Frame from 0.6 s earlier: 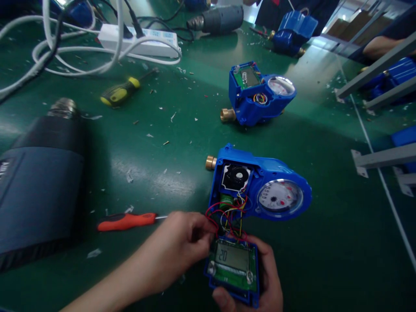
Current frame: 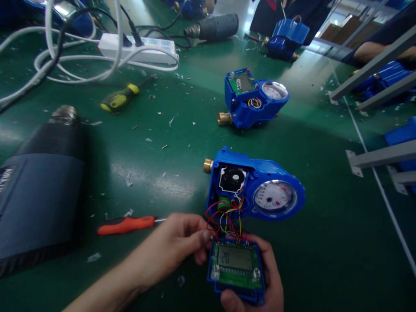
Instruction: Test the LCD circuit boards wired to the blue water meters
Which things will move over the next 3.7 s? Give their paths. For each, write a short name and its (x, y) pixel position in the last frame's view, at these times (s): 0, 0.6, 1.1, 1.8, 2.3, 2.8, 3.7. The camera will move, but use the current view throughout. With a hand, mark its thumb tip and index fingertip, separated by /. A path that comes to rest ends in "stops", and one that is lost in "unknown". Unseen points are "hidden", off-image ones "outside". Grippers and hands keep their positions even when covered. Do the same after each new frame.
LCD circuit board in blue frame: (235, 266) (232, 267) (231, 267) (230, 273) (235, 257) (233, 252) (232, 253)
left hand: (216, 231)/(215, 242) (203, 228)/(207, 211) (214, 247)/(213, 242) (220, 242)/(220, 243) (217, 233)/(214, 237) (216, 243)/(210, 231) (205, 217)/(210, 242)
right hand: (228, 293)/(243, 241) (224, 305)/(242, 238) (211, 310)/(243, 239) (217, 307)/(245, 254) (221, 292)/(250, 232) (221, 291)/(247, 226) (222, 291)/(245, 225)

